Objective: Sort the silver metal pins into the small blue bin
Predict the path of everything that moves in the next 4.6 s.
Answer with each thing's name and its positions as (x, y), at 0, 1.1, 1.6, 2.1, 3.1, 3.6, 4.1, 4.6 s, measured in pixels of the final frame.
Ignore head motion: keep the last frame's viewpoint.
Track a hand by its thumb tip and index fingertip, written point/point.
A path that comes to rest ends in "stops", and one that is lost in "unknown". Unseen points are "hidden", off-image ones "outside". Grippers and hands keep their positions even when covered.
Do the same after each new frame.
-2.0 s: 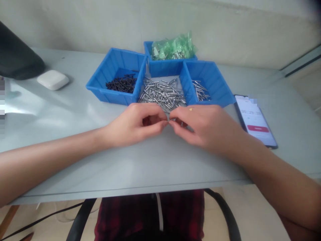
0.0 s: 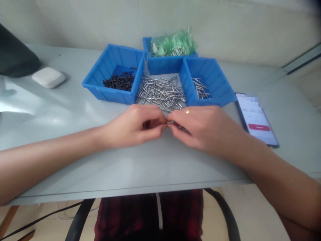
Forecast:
silver metal pin: (170, 123) (169, 126) (168, 129) (169, 125) (166, 118) (164, 115) (161, 112) (167, 119)
left hand: (163, 128)/(161, 132) (161, 132)/(159, 136) (161, 135)/(159, 138) (163, 131)/(160, 135) (165, 122)/(166, 118) (165, 117)/(160, 115) (167, 117)/(163, 117) (164, 116)/(160, 118)
right hand: (174, 125)/(173, 125) (174, 129)/(177, 132) (173, 131)/(178, 134) (173, 127)/(175, 129) (173, 121)/(175, 125) (173, 122)/(174, 124) (175, 118)/(170, 118) (173, 122)/(171, 124)

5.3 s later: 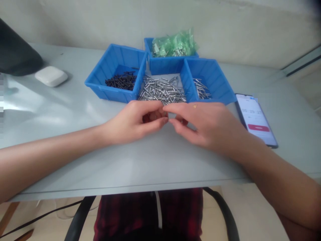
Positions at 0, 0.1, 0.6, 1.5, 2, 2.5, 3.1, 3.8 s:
silver metal pin: (165, 114) (165, 115) (167, 115) (167, 116) (167, 119) (167, 120) (168, 122) (168, 123)
left hand: (167, 122)/(160, 126) (167, 122)/(160, 127) (167, 125)/(160, 129) (167, 126)/(159, 130) (166, 128)/(160, 131) (165, 130)/(161, 132) (161, 131)/(161, 134) (161, 131)/(161, 135)
right hand: (177, 120)/(164, 112) (176, 121)/(164, 112) (176, 121)/(165, 113) (175, 121)/(167, 116) (175, 123)/(168, 119) (175, 123)/(170, 121) stops

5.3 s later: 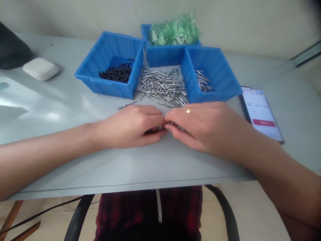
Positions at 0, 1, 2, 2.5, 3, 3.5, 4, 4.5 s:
silver metal pin: (165, 125) (168, 115) (169, 118) (169, 120) (169, 121) (168, 123) stops
left hand: (161, 132)/(158, 133) (164, 125)/(160, 128) (165, 125)/(160, 127) (163, 126)/(160, 129) (161, 127)/(160, 130) (161, 129)/(158, 132) (161, 130)/(154, 134) (163, 131)/(154, 135)
right hand: (173, 125)/(172, 126) (176, 117)/(172, 114) (175, 121)/(175, 122) (175, 123)/(176, 124) (174, 123)/(177, 125) (174, 125)/(179, 128) stops

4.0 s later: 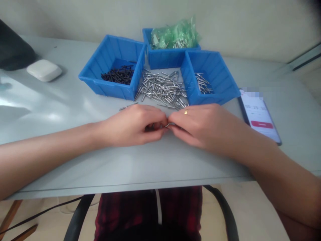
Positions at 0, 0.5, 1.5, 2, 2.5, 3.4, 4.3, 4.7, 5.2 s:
silver metal pin: (169, 125) (169, 126) (168, 127) (168, 128) (168, 128) (167, 128) (167, 110) (168, 106) (190, 75)
left hand: (162, 131)/(155, 134) (164, 132)/(154, 135) (162, 132)/(155, 136) (162, 133)/(155, 136) (161, 133)/(156, 136) (162, 133)/(154, 136) (165, 114)/(167, 113) (163, 116)/(160, 116) (161, 114)/(168, 108)
right hand: (175, 126)/(180, 129) (174, 127)/(180, 130) (173, 128)/(180, 132) (173, 128)/(180, 132) (173, 128)/(180, 132) (173, 128)/(179, 131) (172, 118)/(175, 123) (175, 112)/(168, 105) (205, 75)/(198, 78)

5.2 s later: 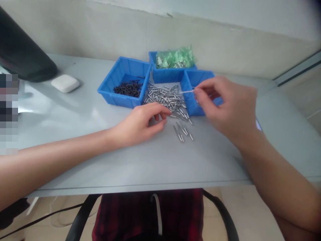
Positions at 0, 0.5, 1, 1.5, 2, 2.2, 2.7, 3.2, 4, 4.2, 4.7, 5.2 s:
silver metal pin: (189, 91) (196, 92) hidden hidden hidden hidden hidden hidden hidden hidden hidden hidden
silver metal pin: hidden hidden hidden hidden hidden (175, 120) (178, 118) (170, 121) (170, 120) (169, 120) (168, 120) (168, 124)
left hand: (164, 122)/(171, 116) (169, 137)/(176, 133) (168, 137)/(174, 133) (167, 137)/(174, 133) (167, 137)/(172, 133) (167, 137)/(173, 133) (166, 135)/(171, 131) (166, 131)/(168, 129) (163, 122)/(166, 122) (166, 124)/(168, 123) (168, 123)/(165, 127) (169, 128)/(166, 131)
right hand: (200, 92)/(195, 93) (195, 95)/(193, 95) (193, 102)/(189, 102) (182, 127)/(180, 125) (184, 124)/(177, 123) (182, 124)/(176, 123) (184, 118)/(177, 118) (177, 125)/(173, 124) (178, 123)/(174, 123) (178, 124)/(175, 124) (178, 125)/(174, 124) (178, 127)/(175, 128)

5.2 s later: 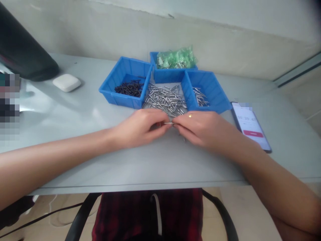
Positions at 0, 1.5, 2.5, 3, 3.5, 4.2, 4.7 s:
left hand: (170, 127)/(167, 131) (169, 130)/(166, 133) (168, 131)/(166, 134) (169, 131)/(165, 135) (169, 131)/(165, 134) (168, 132)/(164, 136) (168, 133)/(163, 136)
right hand: (179, 126)/(176, 127) (178, 129)/(175, 129) (178, 129)/(176, 130) (179, 130)/(175, 129) (179, 130)/(176, 130) (179, 131)/(181, 134) (178, 132)/(179, 133)

